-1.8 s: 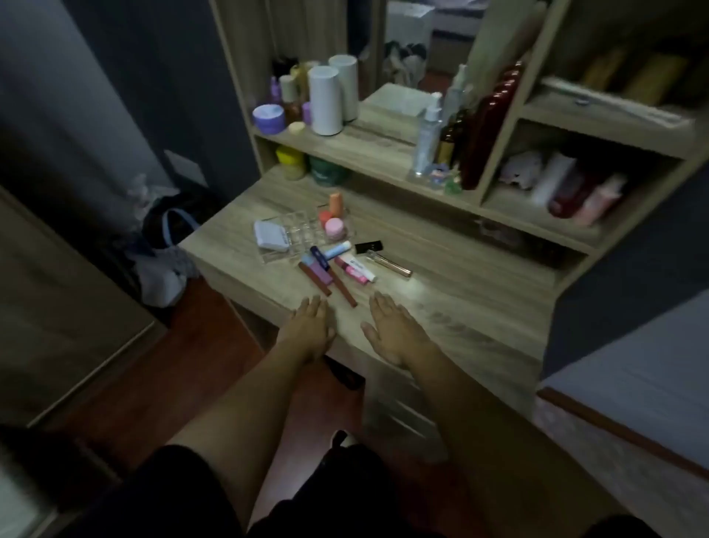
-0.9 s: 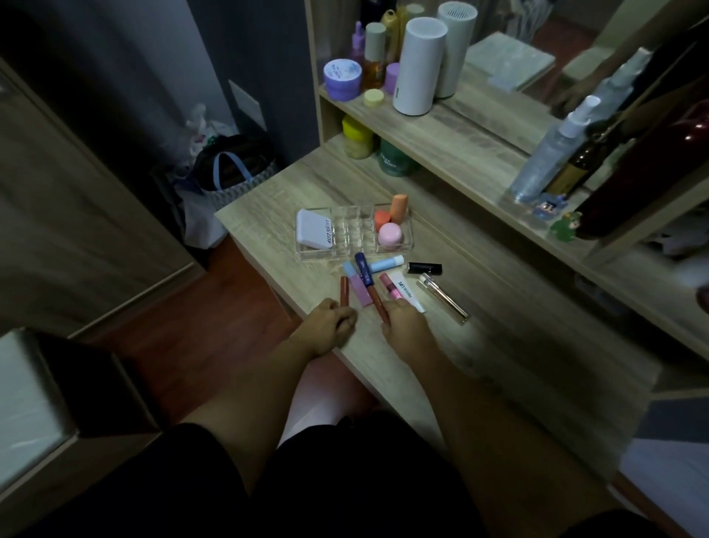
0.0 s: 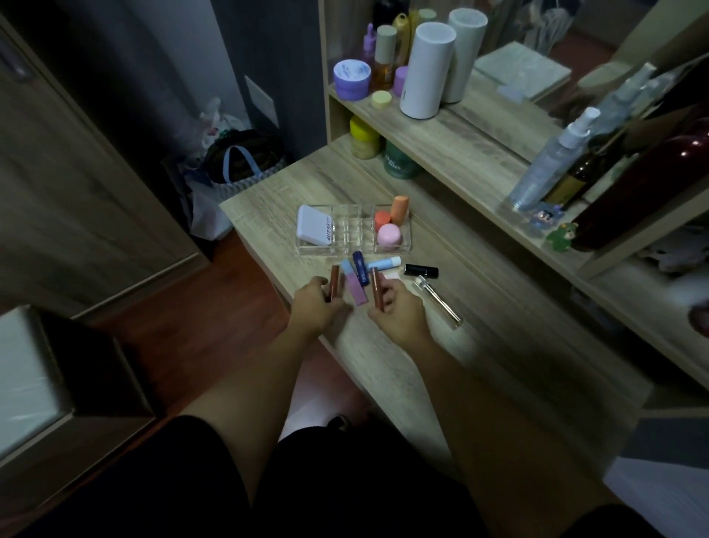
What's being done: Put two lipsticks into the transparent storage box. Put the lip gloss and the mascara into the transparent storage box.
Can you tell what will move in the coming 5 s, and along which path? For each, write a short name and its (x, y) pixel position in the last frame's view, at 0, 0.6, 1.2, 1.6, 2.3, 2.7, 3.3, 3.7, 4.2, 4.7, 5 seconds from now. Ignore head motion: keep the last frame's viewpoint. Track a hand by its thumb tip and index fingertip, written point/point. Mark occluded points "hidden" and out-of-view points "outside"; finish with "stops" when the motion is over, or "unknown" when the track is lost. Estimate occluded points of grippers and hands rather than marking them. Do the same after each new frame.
slim reddish-brown lipstick: (335, 283) (330, 194) (334, 204) (337, 203) stops
slim reddish-brown lipstick: (377, 288) (368, 197) (356, 207) stops
purple lip gloss with blue cap: (353, 282) (353, 282) (353, 282) (353, 282) (353, 282) (350, 275) (343, 277) (332, 231) (325, 208) (334, 215) (336, 215)
metallic mascara tube: (439, 301) (439, 301) (439, 301) (439, 301) (439, 301) (426, 287) (409, 276) (390, 226) (379, 190) (368, 200) (368, 201)
left hand: (344, 299)/(329, 287) (332, 197)/(325, 189) (336, 211)/(331, 202) (337, 214)/(335, 201) (329, 239)/(323, 236) (364, 294)/(360, 281) (352, 291)/(342, 277) (336, 228)/(331, 214) (323, 208)/(325, 199) (337, 219)/(337, 206) (335, 219)/(336, 211)
right hand: (370, 308)/(375, 289) (371, 200)/(374, 190) (356, 212)/(358, 204) (355, 214)/(356, 205) (394, 237)/(392, 229) (429, 300)/(429, 281) (410, 279)/(406, 262) (388, 214)/(393, 198) (385, 188)/(388, 173) (370, 202)/(369, 189) (368, 205)/(368, 192)

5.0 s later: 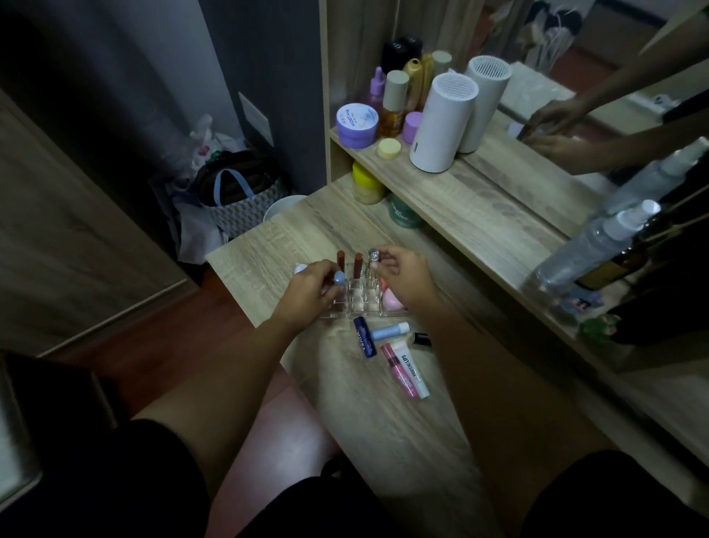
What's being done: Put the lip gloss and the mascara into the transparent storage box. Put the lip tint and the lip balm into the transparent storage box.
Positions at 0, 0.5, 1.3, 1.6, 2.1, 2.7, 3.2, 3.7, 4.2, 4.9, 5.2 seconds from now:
pink lip tint: (400, 372) (400, 372) (400, 372) (400, 372) (389, 375) (367, 363) (361, 358) (352, 330) (345, 285) (355, 282) (355, 281)
white lip balm squeeze tube: (411, 369) (411, 369) (411, 369) (411, 369) (411, 369) (412, 374) (407, 368) (408, 311) (388, 289) (383, 282) (376, 286)
dark blue lip balm stick: (364, 336) (364, 336) (364, 336) (364, 336) (364, 336) (346, 343) (353, 338) (365, 339) stops
left hand: (337, 287)/(338, 276) (341, 288)/(335, 266) (372, 352)/(365, 343) (384, 373)/(381, 362) (384, 390)/(386, 378) (375, 369)/(353, 357) (375, 364)/(363, 351) (343, 334)/(348, 329) (356, 302)/(342, 281) (352, 284)/(349, 280) (356, 285)/(351, 279)
right hand: (374, 269)/(374, 252) (376, 271)/(381, 248) (417, 325)/(420, 301) (421, 346)/(422, 324) (417, 361)/(419, 349) (407, 370)/(410, 357) (401, 361)/(404, 351) (409, 311)/(411, 295) (394, 292)/(396, 280) (388, 285)/(389, 277) (387, 289)/(385, 279)

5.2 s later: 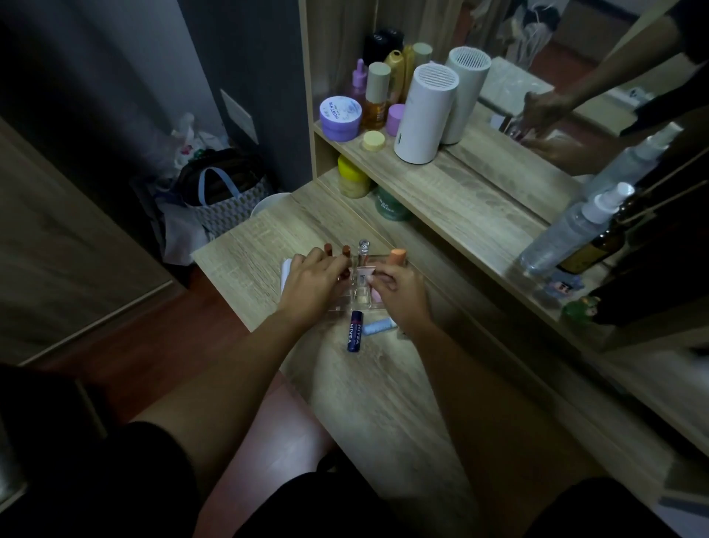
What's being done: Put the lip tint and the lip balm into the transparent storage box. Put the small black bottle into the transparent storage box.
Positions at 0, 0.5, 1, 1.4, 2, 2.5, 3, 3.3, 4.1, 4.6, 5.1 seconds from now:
dark blue lip balm stick: (354, 331) (354, 331) (354, 331) (350, 327) (320, 304) (322, 294) (330, 292) stops
light blue lip balm stick: (380, 326) (380, 326) (380, 326) (375, 332) (359, 290) (345, 293) stops
small black bottle: (419, 334) (419, 334) (419, 334) (419, 334) (419, 334) (419, 334) (419, 334) (419, 334) (380, 295) (360, 287) (362, 289)
left hand: (344, 277)/(339, 271) (345, 276)/(336, 270) (352, 299)/(346, 296) (356, 353)/(353, 340) (313, 320)/(313, 306) (329, 299)/(324, 286) (327, 301)/(320, 292) (332, 316)/(327, 314) (361, 371)/(363, 334) stops
right hand: (375, 280)/(373, 270) (375, 281)/(373, 272) (390, 297)/(387, 285) (385, 336)/(379, 318) (358, 296)/(361, 282) (347, 300)/(347, 287) (354, 301)/(351, 287) (381, 303)/(379, 297) (380, 302)/(379, 286) (366, 294)/(365, 278) (367, 296)/(368, 279)

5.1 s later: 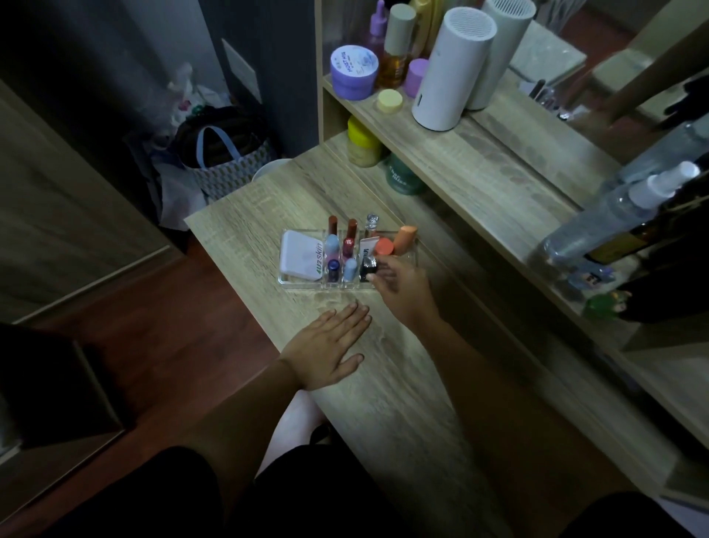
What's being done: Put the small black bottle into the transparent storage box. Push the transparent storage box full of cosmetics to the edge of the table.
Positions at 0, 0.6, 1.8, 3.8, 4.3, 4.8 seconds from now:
slim reddish-brown lipstick: (332, 225) (332, 225) (333, 226) (552, 362) stops
slim reddish-brown lipstick: (352, 228) (352, 228) (351, 228) (560, 376) (556, 377) (563, 383)
purple lip gloss with blue cap: (332, 246) (332, 246) (332, 247) (530, 373) stops
metallic mascara tube: (371, 226) (371, 226) (372, 225) (579, 389) (575, 392) (581, 394)
pink lip tint: (348, 249) (348, 249) (348, 248) (537, 384) (534, 388) (540, 393)
white lip balm squeeze tube: (367, 247) (367, 247) (367, 249) (552, 403) (550, 405) (555, 409)
dark blue lip balm stick: (333, 270) (333, 270) (334, 270) (503, 387) (500, 390) (507, 396)
light blue lip balm stick: (350, 270) (350, 270) (351, 271) (518, 403) (516, 406) (520, 411)
small black bottle: (368, 267) (369, 271) (370, 270) (532, 419) (531, 422) (534, 426)
transparent storage box: (348, 261) (348, 261) (349, 263) (522, 396) (522, 400) (526, 406)
left hand: (361, 354)/(365, 313) (362, 354)/(366, 313) (317, 273)/(298, 248) (475, 386)/(486, 333) (472, 388)/(483, 334) (471, 402)/(472, 355)
right hand: (372, 275)/(374, 257) (372, 278)/(374, 266) (390, 292)/(407, 252) unknown

